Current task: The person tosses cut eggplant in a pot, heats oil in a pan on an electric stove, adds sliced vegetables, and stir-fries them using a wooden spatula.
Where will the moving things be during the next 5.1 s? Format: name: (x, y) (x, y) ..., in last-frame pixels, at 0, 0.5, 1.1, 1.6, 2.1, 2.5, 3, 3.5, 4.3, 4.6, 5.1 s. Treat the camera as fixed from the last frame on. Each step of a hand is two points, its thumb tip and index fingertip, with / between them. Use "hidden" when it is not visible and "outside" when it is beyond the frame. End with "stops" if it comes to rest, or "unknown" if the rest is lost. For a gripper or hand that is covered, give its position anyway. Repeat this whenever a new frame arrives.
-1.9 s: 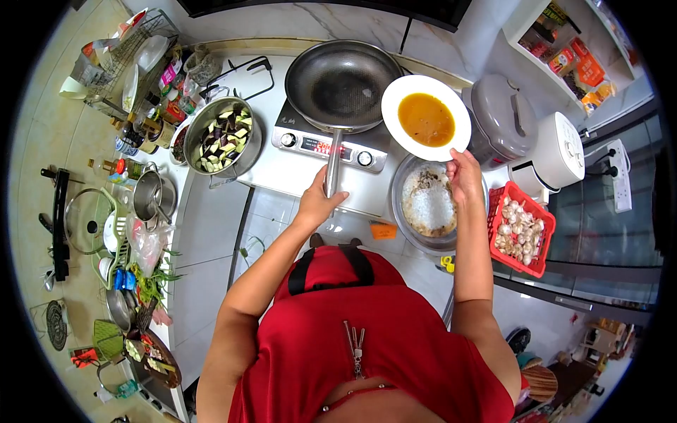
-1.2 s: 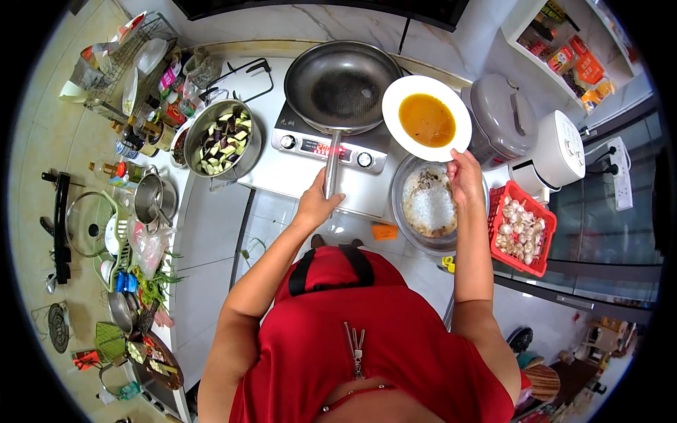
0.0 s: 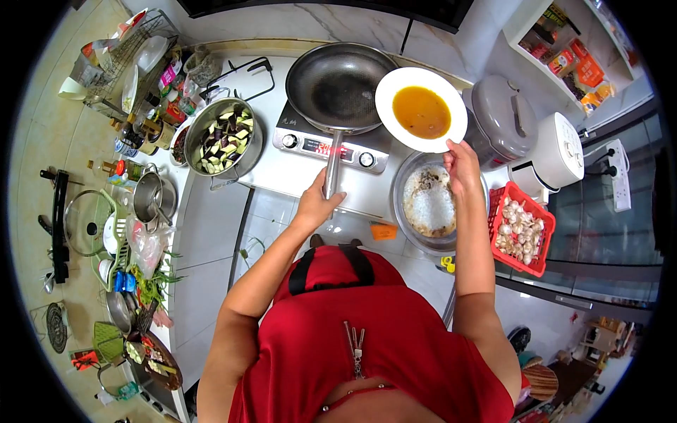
white shallow bowl: (421, 110) (397, 95) (412, 87) (417, 91) (404, 85) (402, 82) (402, 79) (404, 77) (412, 82) (416, 80) (418, 82)
left hand: (341, 193)/(332, 169) (343, 194)/(330, 175) (344, 189)/(335, 188) (344, 184)/(333, 183) (335, 188)/(325, 187) (334, 184)/(328, 184) (310, 168)/(324, 183) (312, 182)/(320, 190) stops
right hand: (449, 140)/(449, 139) (428, 122)/(430, 126) (440, 116)/(442, 118) (445, 119)/(446, 121) (433, 113)/(435, 114) (430, 108)/(432, 110) (430, 105)/(432, 107) (432, 104)/(435, 106) (438, 109)/(439, 111) stops

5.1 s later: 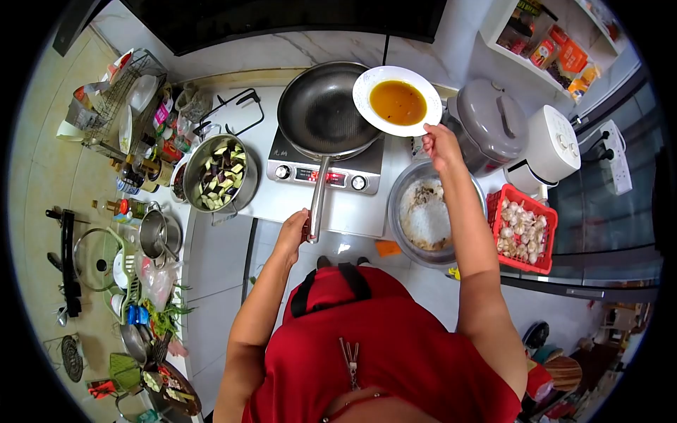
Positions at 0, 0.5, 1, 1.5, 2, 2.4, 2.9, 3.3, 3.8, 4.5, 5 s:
white shallow bowl: (398, 100) (399, 101) (406, 103) (420, 108) (436, 116) (451, 125) (463, 135) (464, 148) (463, 176) (450, 202) (458, 201)
left hand: (305, 211)/(314, 217) (307, 211)/(315, 219) (305, 212)/(314, 221) (309, 210)/(318, 219) (301, 216)/(306, 216) (303, 209)/(310, 214) (303, 208)/(310, 214) (299, 207)/(307, 211) (297, 218)/(301, 222) (266, 233)/(271, 233) (280, 224)/(284, 224)
right hand: (424, 125)/(426, 125) (427, 125)/(428, 127) (434, 129)/(434, 130) (445, 136)/(445, 137) (454, 141)/(451, 141) (464, 153)/(462, 151) (473, 161)/(469, 162) (474, 172)/(469, 174) (470, 201)/(465, 201) (458, 228)/(454, 229) (464, 227)/(461, 227)

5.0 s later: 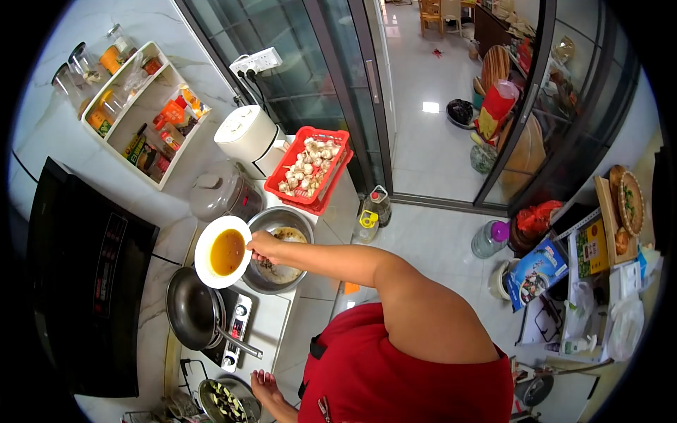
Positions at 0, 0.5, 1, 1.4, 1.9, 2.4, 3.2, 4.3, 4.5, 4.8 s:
white shallow bowl: (223, 252) (213, 252) (198, 267) (193, 270) (183, 272) (180, 285) (180, 298) (167, 296) stops
left hand: (250, 374)/(255, 371) (248, 362)/(253, 359) (249, 356)/(252, 354) (244, 362)/(246, 360) (247, 356)/(251, 353) (253, 369)/(258, 366) (262, 376)/(265, 372) (264, 375)/(267, 371) (251, 366)/(254, 362) (245, 355)/(245, 354)
right hand: (246, 247)/(247, 249) (236, 243)/(238, 245) (218, 255)/(222, 253) (211, 257)/(213, 255) (199, 258)/(200, 257) (193, 269)/(194, 267) (189, 283)/(188, 282) (177, 280)/(177, 279) stops

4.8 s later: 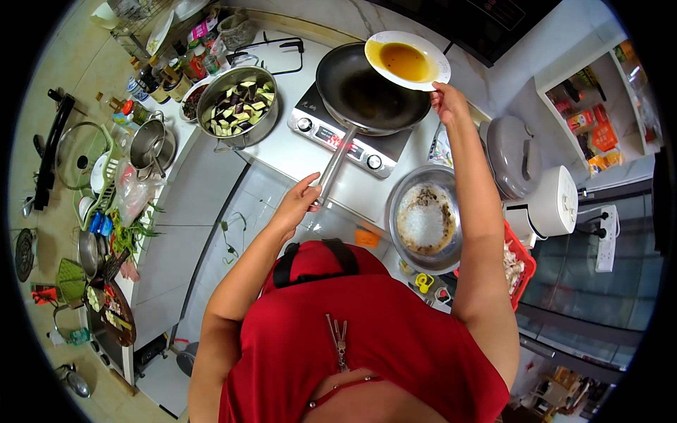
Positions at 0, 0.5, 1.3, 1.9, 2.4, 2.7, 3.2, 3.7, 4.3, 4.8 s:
white shallow bowl: (407, 60) (409, 62) (411, 68) (413, 77) (396, 80) (357, 77) (267, 116) (235, 157) (252, 165) (256, 165)
left hand: (320, 188)/(320, 177) (313, 190)/(316, 184) (311, 196)/(316, 191) (306, 199)/(313, 195) (286, 206)/(293, 204) (257, 214)/(264, 209) (201, 222)/(209, 219) (197, 173)/(208, 171) (220, 144)/(227, 146) (220, 141)/(228, 142)
right hand: (433, 84)/(433, 84) (436, 85)/(435, 87) (438, 92)/(437, 93) (440, 101)/(440, 104) (429, 105)/(432, 108) (400, 102)/(404, 105) (311, 139)/(314, 139) (268, 184)/(269, 180) (280, 194)/(281, 192) (283, 192)/(285, 191)

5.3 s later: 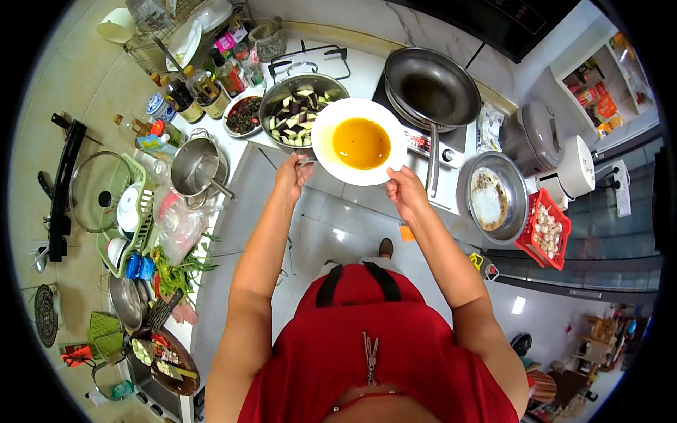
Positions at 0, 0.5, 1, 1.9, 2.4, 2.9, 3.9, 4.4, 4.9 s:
white shallow bowl: (359, 142) (339, 58) (314, 37) (306, 55) stops
left hand: (295, 154)/(304, 156) (280, 175)/(288, 176) (251, 198)/(258, 197) (261, 187)/(268, 186) (261, 192)/(268, 192) (263, 204)/(269, 203) (272, 293)/(275, 289) (287, 356)/(283, 354) (241, 386)/(241, 384)
right hand: (388, 168)/(391, 168) (363, 79)/(366, 80) (333, 48)/(334, 51) (323, 63)/(324, 64) (324, 61)/(323, 66) (329, 54)/(331, 58) (333, 221)/(325, 205) (314, 268)/(302, 257) (265, 331)/(257, 321)

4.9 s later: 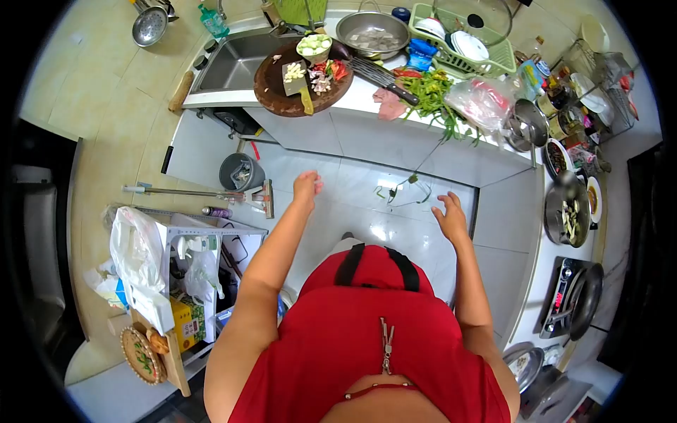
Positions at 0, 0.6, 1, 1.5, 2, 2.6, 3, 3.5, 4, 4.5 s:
handful of garlic pieces: hidden (294, 77) (294, 77) (291, 80) (285, 83) (307, 93) (323, 104) (512, 220) hidden hidden
left hand: (316, 173)/(316, 172) (295, 87)/(281, 79) (301, 75)/(292, 61) (291, 77)/(289, 69) (286, 78)/(284, 76) (300, 78)/(304, 68) (308, 74)/(312, 68) (306, 111)/(308, 109) (363, 166)/(363, 165) (353, 191)/(354, 188)
right hand: (435, 209)/(441, 198) (363, 145)/(367, 136) (341, 111)/(342, 104) (314, 90)/(315, 86) (299, 82)/(298, 87) (305, 79)/(299, 78) (324, 85)/(319, 85) (525, 206)/(522, 205) (590, 317)/(589, 314) (613, 285)/(611, 288)

